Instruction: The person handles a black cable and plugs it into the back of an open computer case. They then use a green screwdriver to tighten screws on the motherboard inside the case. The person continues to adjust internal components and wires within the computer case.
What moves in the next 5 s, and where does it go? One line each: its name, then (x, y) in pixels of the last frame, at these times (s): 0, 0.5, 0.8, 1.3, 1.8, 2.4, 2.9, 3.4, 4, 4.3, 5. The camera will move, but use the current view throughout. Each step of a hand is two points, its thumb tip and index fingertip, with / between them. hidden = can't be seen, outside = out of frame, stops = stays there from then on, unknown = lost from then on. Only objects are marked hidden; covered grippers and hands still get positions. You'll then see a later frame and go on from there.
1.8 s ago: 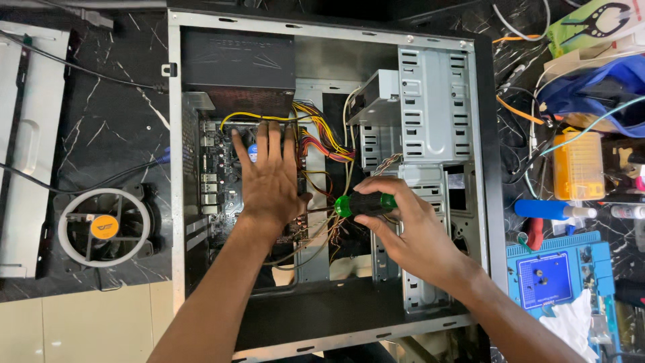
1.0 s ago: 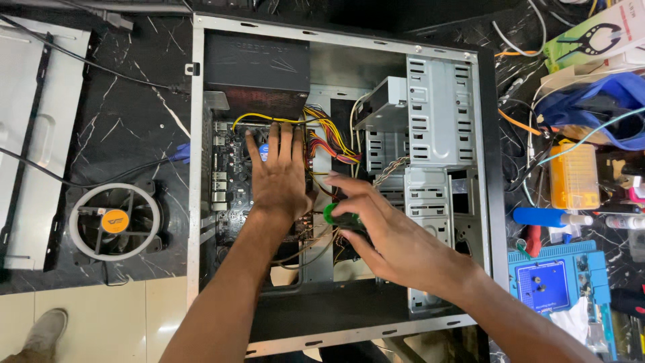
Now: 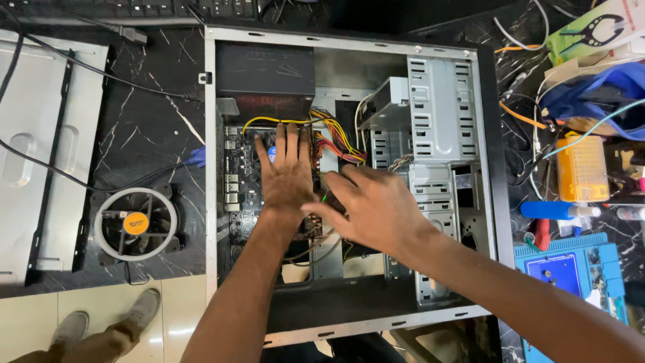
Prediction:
green and black screwdriver: (328, 202) (332, 203) (332, 202) (341, 199) (339, 195) (339, 202) (289, 153) (132, 138) (161, 126) (165, 116) (165, 116)
black power cable with plug: (190, 98) (190, 98) (190, 98) (190, 98) (190, 98) (190, 98) (190, 98) (190, 98) (190, 98) (191, 92) (208, 85)
left hand: (321, 192)/(303, 133) (327, 189)/(305, 133) (324, 188)/(305, 132) (324, 193)/(307, 134) (328, 198)/(305, 135) (329, 191)/(308, 134) (251, 196)/(263, 159) (106, 158)/(125, 152) (151, 144)/(150, 139) (206, 88)/(182, 118) (210, 86)/(219, 103)
right hand: (307, 209)/(330, 184) (324, 217)/(322, 196) (320, 215)/(323, 194) (343, 218)/(335, 183) (321, 201)/(350, 184) (339, 213)/(334, 188) (310, 179)/(329, 125) (178, 73)/(184, 63) (230, 80)/(235, 67) (217, 58)/(230, 25) (219, 61)/(232, 25)

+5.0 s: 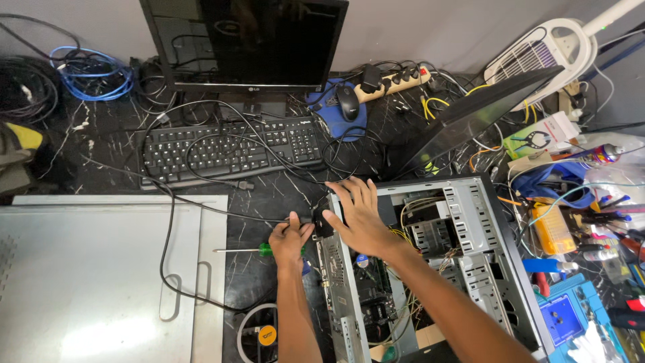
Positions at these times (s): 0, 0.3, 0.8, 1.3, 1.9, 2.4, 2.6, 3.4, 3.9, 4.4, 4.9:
open computer case: (428, 272) (428, 272) (428, 272) (428, 272) (428, 272) (415, 267) (431, 267) (422, 273) (430, 273) (410, 268) (411, 272)
VGA cable with blue connector: (305, 268) (305, 268) (305, 268) (305, 268) (305, 268) (305, 268) (305, 268) (305, 268) (305, 268) (305, 268) (294, 262)
left hand: (293, 215)/(294, 224) (303, 217)/(297, 228) (303, 219)/(301, 230) (309, 222)/(300, 234) (332, 225)/(313, 232) (338, 236)/(323, 220) (340, 239)/(323, 225) (347, 245)/(330, 227) (350, 246)/(333, 227) (271, 288)/(267, 267) (297, 269)/(286, 256)
right hand: (325, 211)/(327, 184) (325, 224)/(324, 186) (324, 223)/(323, 187) (323, 225)/(323, 186) (429, 192)/(432, 176) (478, 180)/(457, 185) (488, 176)/(482, 188) (470, 186)/(456, 179) (476, 189)/(461, 182) (469, 185)/(471, 189) (481, 206)/(490, 205)

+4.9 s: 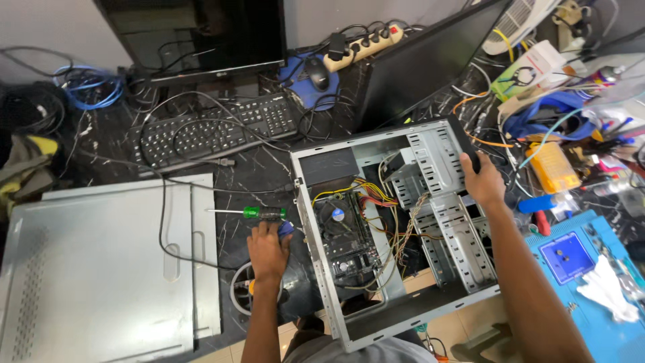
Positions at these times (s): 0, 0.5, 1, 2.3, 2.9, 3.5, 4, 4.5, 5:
VGA cable with blue connector: (285, 230) (282, 218) (286, 215) (292, 235) (296, 233) (297, 232) (297, 232) (298, 232) (259, 229)
left hand: (290, 237)/(279, 226) (286, 227)/(276, 213) (289, 222)/(280, 214) (297, 243)/(292, 236) (299, 237)/(296, 230) (297, 237)/(298, 229) (297, 236)/(297, 228) (296, 235)/(298, 226) (258, 232)/(260, 227)
right hand: (462, 154)/(476, 153) (461, 155)/(474, 154) (460, 161)/(475, 150) (456, 179)/(472, 160) (454, 180)/(473, 161) (461, 181)/(471, 163) stops

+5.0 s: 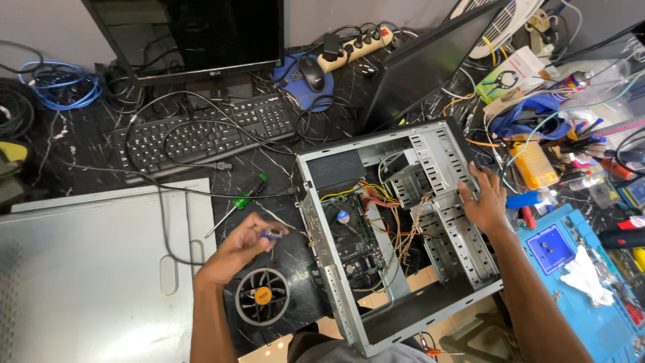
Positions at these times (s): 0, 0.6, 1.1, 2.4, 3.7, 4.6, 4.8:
black power cable with plug: (291, 191) (291, 191) (291, 191) (287, 193) (261, 197) (276, 197) (276, 197)
VGA cable with blue connector: (271, 235) (277, 232) hidden (259, 230) hidden (269, 228) (282, 231)
left hand: (269, 238)/(271, 232) (279, 241)/(286, 222) (270, 212)/(263, 217) (289, 183)/(288, 193) (270, 195)/(253, 199) (278, 231)/(268, 212) (285, 239)/(280, 217)

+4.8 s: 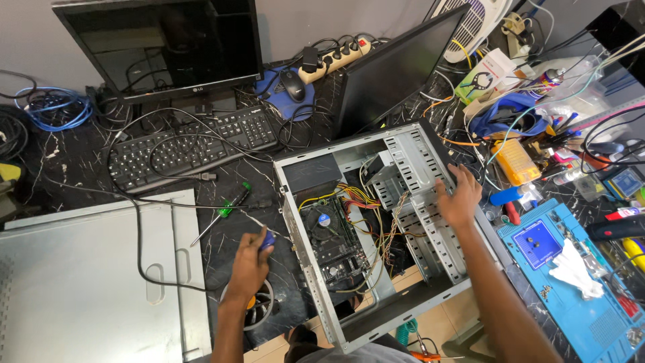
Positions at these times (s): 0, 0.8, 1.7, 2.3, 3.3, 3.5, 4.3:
VGA cable with blue connector: (267, 240) (277, 247) (272, 239) (276, 235) (287, 243) stops
left hand: (270, 247)/(266, 227) (284, 254)/(280, 238) (272, 246)/(270, 229) (275, 237)/(269, 235) (286, 239)/(286, 248) stops
right hand: (438, 179)/(450, 163) (350, 225)/(348, 209) (353, 228)/(348, 214) (354, 229)/(354, 213) (350, 227)/(353, 212) (348, 227)/(353, 212) (345, 227)/(355, 212)

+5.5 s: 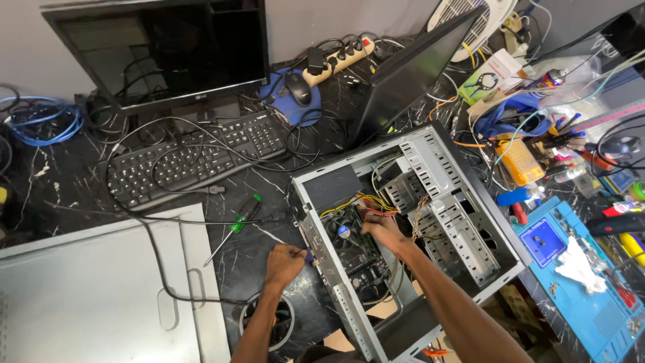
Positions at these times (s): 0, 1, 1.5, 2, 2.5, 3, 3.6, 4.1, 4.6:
green and black screwdriver: (238, 226) (238, 226) (238, 226) (238, 226) (238, 226) (238, 226) (229, 231) (226, 302) (275, 289)
left hand: (306, 252)/(305, 254) (305, 252)/(303, 253) (298, 237)/(297, 238) (322, 242)/(302, 220) (313, 242)/(291, 226) (315, 239)/(299, 238) (229, 240)/(216, 241) (216, 313)/(208, 325) (259, 305)/(274, 326)
right hand: (359, 229)/(358, 224) (360, 228)/(359, 225) (361, 224)/(362, 215) (357, 245)/(363, 234) (476, 213)/(448, 207) (460, 196)/(442, 194) (410, 222)/(396, 215) (387, 233)/(369, 227) (278, 261)/(273, 234)

